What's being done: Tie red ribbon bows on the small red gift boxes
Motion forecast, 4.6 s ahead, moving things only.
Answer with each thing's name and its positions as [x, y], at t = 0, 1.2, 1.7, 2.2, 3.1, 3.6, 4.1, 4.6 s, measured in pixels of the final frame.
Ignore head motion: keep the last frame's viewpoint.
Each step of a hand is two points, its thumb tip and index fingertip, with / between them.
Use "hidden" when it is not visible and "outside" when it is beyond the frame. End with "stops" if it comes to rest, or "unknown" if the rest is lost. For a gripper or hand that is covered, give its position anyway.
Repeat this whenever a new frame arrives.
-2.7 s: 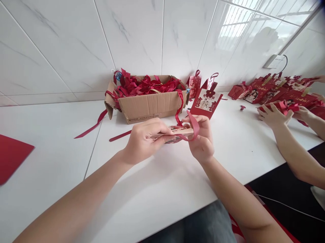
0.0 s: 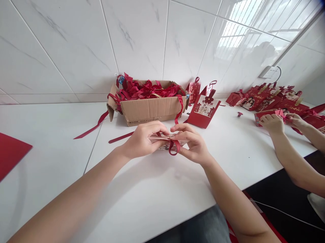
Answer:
red gift box with wedding couple picture: [165, 142] [168, 141] [172, 141] [175, 145] [171, 149] [169, 150] [169, 154] [168, 161]
red satin ribbon: [174, 146] [176, 143] [178, 142] [178, 140] [179, 132] [174, 129] [171, 131] [174, 135]
left hand: [169, 141]/[171, 136] [169, 138]/[171, 136] [168, 137]/[173, 135] [170, 138]/[174, 129] [171, 136]/[175, 133] [174, 131]/[172, 131] [174, 129]/[171, 127] [175, 133]/[173, 131]
right hand: [173, 149]/[171, 141] [175, 142]/[175, 139] [176, 140]/[184, 131] [176, 139]/[180, 127] [193, 123]/[182, 121] [171, 141]/[173, 122] [170, 141]/[173, 129] [169, 145]/[171, 137]

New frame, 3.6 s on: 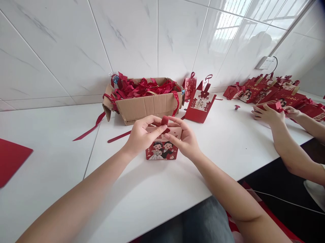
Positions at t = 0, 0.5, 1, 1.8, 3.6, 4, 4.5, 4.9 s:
red gift box with wedding couple picture: [162, 145] [163, 149] [162, 155] [200, 117] [200, 109] stops
red satin ribbon: [165, 124] [162, 126] [164, 130] [218, 101] [208, 93] stops
red gift box with clear window: [10, 159] [10, 159] [10, 159] [10, 159] hidden [159, 140] [157, 155] [160, 157]
left hand: [168, 127]/[167, 127] [168, 125]/[165, 124] [169, 128]/[167, 127] [171, 143]/[169, 130] unknown
right hand: [166, 137]/[168, 118] [165, 137]/[169, 125] [164, 141]/[167, 133] [214, 105]/[218, 105] [157, 141]/[157, 121] [167, 123]/[166, 113] [168, 130]/[168, 126] [168, 134]/[171, 129]

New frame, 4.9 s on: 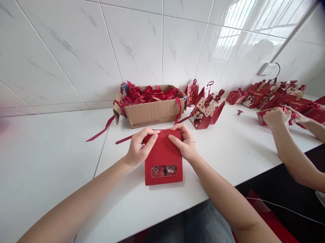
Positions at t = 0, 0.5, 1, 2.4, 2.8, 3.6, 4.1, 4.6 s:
red gift box with clear window: [164, 158] [164, 147] [165, 144] [169, 137] [165, 138] [165, 138] [167, 137] [170, 137]
printed wedding card tag: hidden hidden hidden hidden hidden hidden [153, 79] [155, 87]
left hand: [156, 136]/[159, 134] [158, 137]/[154, 126] [160, 134]/[156, 132] unknown
right hand: [170, 136]/[173, 131] [167, 135]/[169, 134] [168, 133]/[170, 135] [174, 125]/[178, 130] stops

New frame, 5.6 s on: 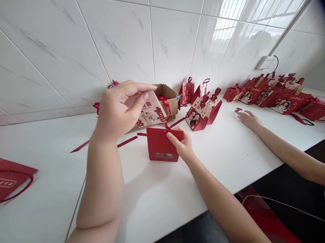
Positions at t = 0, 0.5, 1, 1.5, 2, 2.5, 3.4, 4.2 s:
red gift box with clear window: [164, 144] [164, 145] [165, 147] [166, 146] [166, 147] [166, 147] [190, 129] [171, 140]
printed wedding card tag: [149, 111] [158, 118] [165, 136] [165, 142] [166, 142] [167, 140] [204, 120] [172, 133]
left hand: [148, 96]/[157, 92] [158, 104]/[168, 102] [174, 123]/[179, 119] [164, 133]/[166, 129] [164, 136]/[163, 137] [164, 135]/[158, 137] [151, 123]/[146, 114] [171, 126]/[171, 126]
right hand: [167, 133]/[172, 137] [168, 133]/[173, 138] [181, 132]/[180, 120] [174, 134]/[175, 126] [175, 134]/[177, 130] [169, 134]/[179, 126] [206, 116]/[200, 115] [172, 130]/[179, 130]

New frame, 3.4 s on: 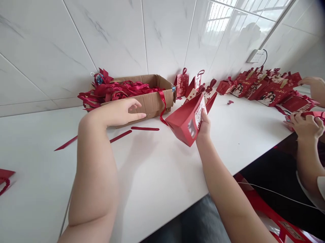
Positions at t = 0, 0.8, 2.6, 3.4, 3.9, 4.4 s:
red gift box with clear window: [186, 122] [168, 133] stops
printed wedding card tag: [200, 112] [169, 126] stops
red satin ribbon: hidden hidden hidden [87, 97] [83, 91] [135, 153]
left hand: [146, 116]/[140, 107] [167, 118]/[168, 119] unknown
right hand: [202, 108]/[196, 108] [169, 122]/[176, 123] stops

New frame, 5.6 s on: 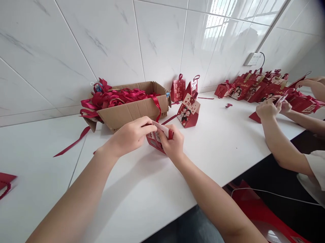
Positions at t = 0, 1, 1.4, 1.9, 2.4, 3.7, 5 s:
red satin ribbon: [151, 126] [152, 127] [151, 125] [154, 131] [160, 143] [158, 138] [160, 135]
left hand: [144, 129]/[155, 134] [147, 127]/[152, 131] [148, 129]/[151, 129] [151, 125]/[154, 126] [156, 128]/[160, 128] [150, 128]/[154, 131] [156, 131]/[156, 131]

